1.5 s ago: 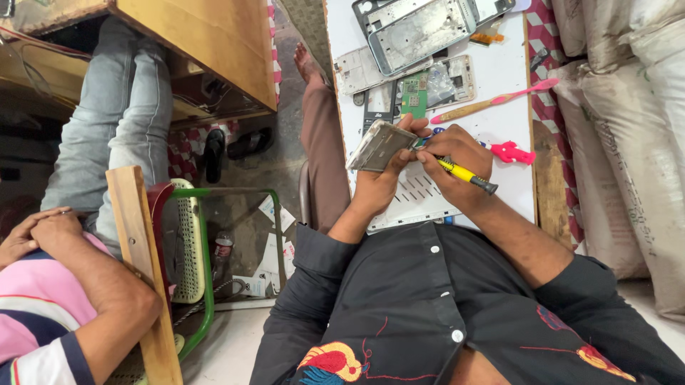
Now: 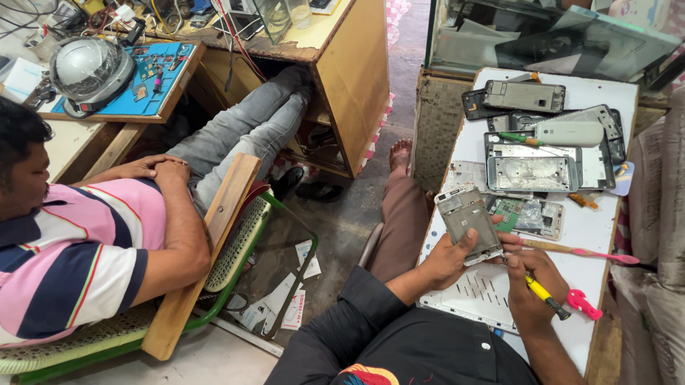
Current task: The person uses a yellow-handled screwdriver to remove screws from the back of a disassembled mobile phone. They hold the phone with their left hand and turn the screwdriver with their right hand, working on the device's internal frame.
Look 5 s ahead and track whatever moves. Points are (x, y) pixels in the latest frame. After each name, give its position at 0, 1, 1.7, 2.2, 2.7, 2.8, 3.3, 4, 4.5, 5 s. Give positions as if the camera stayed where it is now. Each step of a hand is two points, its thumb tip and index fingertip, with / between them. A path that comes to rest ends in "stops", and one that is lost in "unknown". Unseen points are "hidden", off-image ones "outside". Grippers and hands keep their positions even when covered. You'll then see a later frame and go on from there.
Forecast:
disassembled phone frame with white rim: (469, 224) (478, 222) (478, 223) (478, 221) (479, 220) (480, 220) (480, 219) (462, 221) (459, 216) (455, 228)
yellow-handled screwdriver: (537, 289) (553, 284) (553, 286) (554, 287) (554, 288) (554, 288) (550, 287) (517, 302) (494, 304) (491, 305)
left hand: (470, 229)/(501, 217) (472, 226)/(495, 228) (471, 227)/(496, 229) (469, 224)/(493, 227) (474, 228)/(494, 228) (476, 229)/(495, 228) (476, 231)/(493, 228) (454, 233)/(480, 220) (457, 232)/(483, 223) (459, 241)/(480, 235)
right hand: (512, 256)/(514, 259) (532, 254)/(518, 255) (532, 256)/(515, 255) (534, 256)/(517, 255) (538, 256)/(519, 253) (537, 256)/(518, 251) (528, 253)/(517, 249) (489, 271)/(503, 264) (463, 272)/(474, 267) (463, 277)/(470, 270)

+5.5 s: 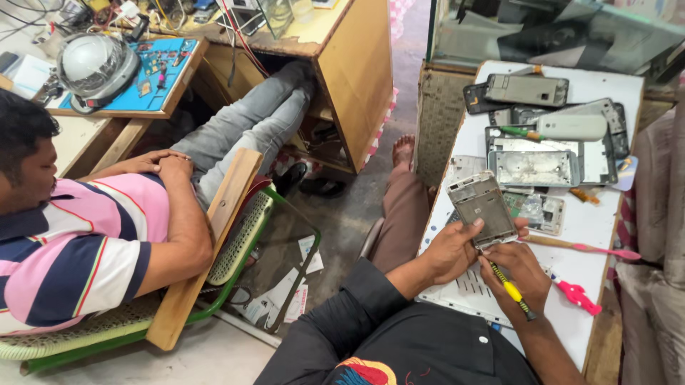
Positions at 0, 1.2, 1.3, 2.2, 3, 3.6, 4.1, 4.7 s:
disassembled phone frame with white rim: (483, 211) (469, 211) (470, 211) (466, 212) (466, 213) (467, 213) (464, 210) (460, 212)
left hand: (482, 217)/(512, 216) (471, 210)/(502, 212) (476, 213)/(503, 212) (473, 213)/(498, 214) (471, 213)/(498, 213) (470, 212)/(498, 212) (466, 210)/(497, 210) (456, 208)/(493, 209)

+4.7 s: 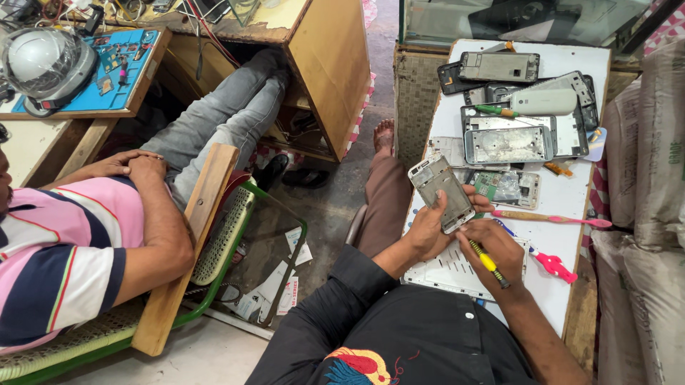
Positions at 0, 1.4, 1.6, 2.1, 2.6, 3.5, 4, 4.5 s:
disassembled phone frame with white rim: (442, 194) (443, 195) (443, 195) (443, 196) (444, 198) (427, 198) stops
yellow-handled screwdriver: (485, 260) (485, 263) (482, 265) (479, 268) (481, 269) (469, 277) stops
left hand: (437, 190)/(474, 188) (439, 192)/(476, 191) (440, 193)/(477, 191) (442, 193)/(478, 192) (440, 197)/(477, 194) (424, 199)/(464, 197) stops
right hand: (458, 235)/(465, 232) (457, 236)/(464, 231) (455, 239)/(462, 236) (451, 246)/(456, 243) (454, 246)/(460, 243) (439, 254)/(447, 249) stops

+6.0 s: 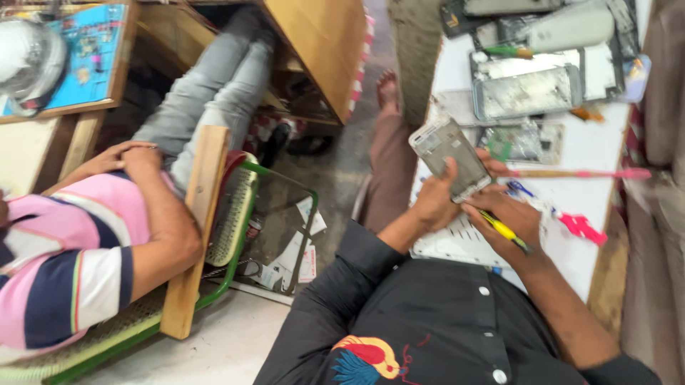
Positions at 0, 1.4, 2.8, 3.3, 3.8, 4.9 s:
yellow-handled screwdriver: (502, 229) (503, 221) (507, 216) (508, 216) (502, 222) (501, 223)
left hand: (446, 159)/(486, 157) (458, 149)/(497, 144) stops
right hand: (465, 208)/(472, 200) (470, 200)/(475, 192) (472, 197)/(477, 191) (474, 197)/(477, 191) (471, 200)/(476, 195) (470, 202)/(476, 198)

